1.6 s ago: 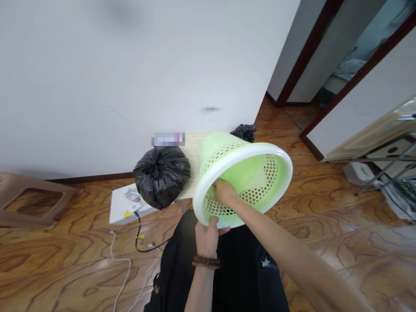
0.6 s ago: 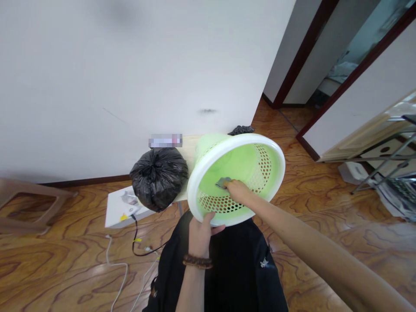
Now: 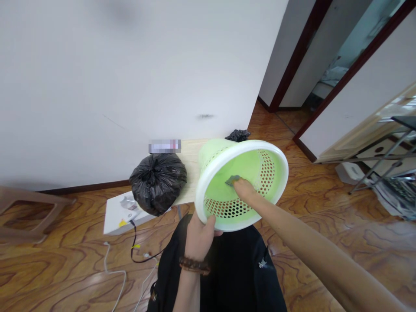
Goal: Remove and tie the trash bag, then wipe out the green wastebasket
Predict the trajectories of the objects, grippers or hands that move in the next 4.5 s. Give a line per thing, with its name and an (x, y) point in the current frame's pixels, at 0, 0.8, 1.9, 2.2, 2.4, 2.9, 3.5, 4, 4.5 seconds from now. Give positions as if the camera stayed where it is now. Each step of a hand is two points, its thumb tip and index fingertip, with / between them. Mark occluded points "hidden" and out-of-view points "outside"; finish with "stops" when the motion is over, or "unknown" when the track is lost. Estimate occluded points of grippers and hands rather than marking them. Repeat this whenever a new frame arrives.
green plastic wastebasket: (240, 181) (239, 181) (222, 163) (219, 157) (221, 160) (215, 156) (222, 169) (225, 173) (221, 173)
gray cleaning cloth: (232, 180) (218, 195) (216, 173) (215, 165) (213, 166) (208, 168) (221, 172) (224, 175) (216, 181)
left hand: (216, 216)/(212, 207) (220, 220)/(216, 211) (202, 193)/(199, 188) (197, 185)/(196, 181) (200, 188)/(199, 186) (204, 187)/(203, 186) (210, 203)/(207, 200) (212, 208)/(210, 205) (209, 210)/(207, 207)
right hand: (238, 186)/(233, 186) (219, 195)/(215, 195) (219, 181)/(216, 180) (217, 171)/(215, 171) (218, 170)/(216, 172) (212, 172)/(208, 173) (222, 179)/(222, 182) (225, 184)/(224, 186) (219, 186)/(218, 188)

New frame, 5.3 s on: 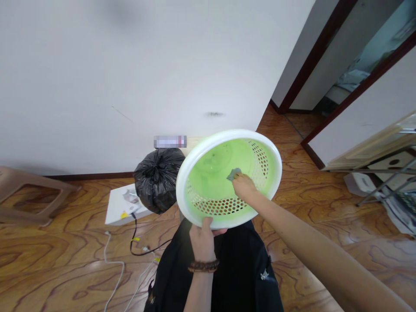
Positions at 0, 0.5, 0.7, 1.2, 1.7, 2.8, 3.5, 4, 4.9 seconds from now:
green plastic wastebasket: (229, 178) (228, 179) (230, 179) (231, 179) (235, 179) (227, 175) (234, 177) (225, 174) (241, 178)
gray cleaning cloth: (234, 174) (225, 184) (235, 174) (232, 179) (217, 187) (229, 177) (206, 187) (233, 173) hidden
left hand: (213, 215)/(210, 212) (212, 216)/(209, 212) (212, 216)/(209, 212) (211, 216)/(209, 213) (216, 217)/(213, 213) (216, 212)/(214, 209) (221, 216)/(217, 209) (215, 216)/(211, 207) (221, 211)/(220, 207)
right hand: (236, 186)/(233, 186) (229, 193)/(224, 188) (234, 188)/(232, 181) (234, 191)/(230, 185) (218, 196)/(213, 192) (226, 186)/(226, 186) (209, 191)/(205, 190) (232, 183)/(230, 184) (222, 193)/(220, 194)

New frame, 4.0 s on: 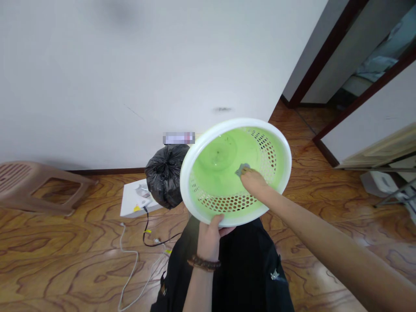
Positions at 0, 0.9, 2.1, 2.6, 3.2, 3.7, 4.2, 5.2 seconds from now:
green plastic wastebasket: (235, 172) (251, 175) (249, 177) (250, 175) (247, 173) (245, 173) (241, 173) (243, 183)
gray cleaning cloth: (242, 170) hidden (226, 180) hidden hidden (229, 180) (234, 174) (224, 186)
left hand: (225, 213)/(220, 204) (231, 210)/(229, 205) (229, 216)/(223, 203) (230, 214)/(224, 204) (230, 212)/(225, 204) (228, 212)/(222, 203) (225, 211)/(221, 203) (227, 222)/(223, 212)
right hand: (241, 181)/(238, 182) (230, 190)/(228, 191) (226, 184)/(222, 182) (223, 180)/(221, 181) (221, 186)/(218, 185) (227, 185)/(225, 183) (235, 182)/(232, 178) (225, 196)/(220, 189)

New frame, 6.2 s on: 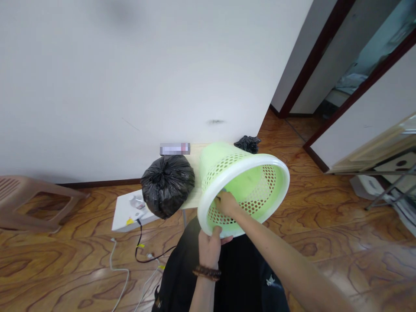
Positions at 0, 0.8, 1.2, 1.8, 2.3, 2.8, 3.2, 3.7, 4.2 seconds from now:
green plastic wastebasket: (240, 187) (230, 185) (234, 183) (234, 184) (234, 184) (227, 164) (224, 163) (226, 159) (221, 151)
gray cleaning cloth: (220, 193) (226, 186) (213, 191) (222, 190) (229, 186) (229, 177) (223, 179) (225, 177) (226, 166)
left hand: (221, 225)/(218, 217) (217, 223)/(213, 215) (220, 223)/(215, 214) (219, 220)/(215, 216) (222, 223)/(218, 215) (208, 192)/(206, 188) (199, 182)/(199, 180) (197, 159)/(188, 144) (215, 125)/(218, 120)
right hand: (221, 195)/(219, 196) (227, 194)/(223, 192) (216, 197)/(212, 197) (225, 196)/(221, 196) (228, 192)/(225, 191) (225, 186)/(229, 185) (218, 200)/(220, 182) (229, 197)/(221, 180) (218, 181)/(223, 170)

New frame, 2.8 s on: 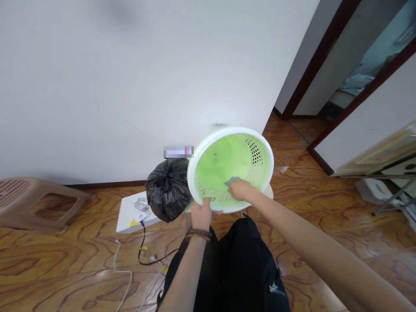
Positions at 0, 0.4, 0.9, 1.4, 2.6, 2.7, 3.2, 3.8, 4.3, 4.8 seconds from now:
green plastic wastebasket: (230, 170) (227, 168) (229, 164) (224, 156) (219, 149) (221, 149) (224, 149) (222, 152) (225, 160) (235, 169)
gray cleaning cloth: (232, 182) (226, 185) (228, 181) (229, 171) (207, 160) (207, 161) (206, 160) (220, 165) (225, 175) (239, 170)
left hand: (211, 198)/(209, 194) (202, 187)/(202, 185) (200, 165)/(192, 150) (219, 131)/(221, 126) (215, 128)/(213, 127) (215, 128)/(213, 126) (215, 127)/(213, 126) (209, 131)/(200, 131) (219, 126)/(222, 116) (226, 141)/(225, 140)
right hand: (228, 191)/(232, 190) (222, 205)/(223, 187) (232, 202)/(224, 185) (221, 186)/(226, 175) (214, 164)/(211, 160) (214, 164)/(211, 161) (206, 161)/(205, 161) (224, 170)/(221, 168) (231, 181)/(227, 179) (241, 173)/(238, 171)

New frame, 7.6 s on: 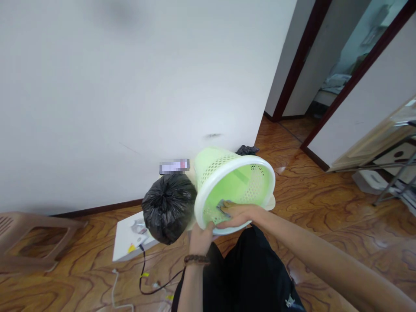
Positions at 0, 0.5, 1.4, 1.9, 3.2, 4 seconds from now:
green plastic wastebasket: (232, 189) (239, 200) (236, 201) (238, 201) (240, 201) (242, 202)
gray cleaning cloth: (222, 206) (238, 184) (239, 188) (243, 180) (234, 202) (216, 196)
left hand: (215, 223)/(215, 215) (225, 241)/(220, 232) (229, 241)/(224, 234) (230, 240)/(225, 233) (231, 236)/(223, 229) (236, 241)/(227, 231)
right hand: (222, 225)/(220, 204) (238, 195)/(234, 188) (239, 201)/(232, 193) (243, 195)/(238, 187) (237, 211)/(229, 202) (217, 198)/(213, 196)

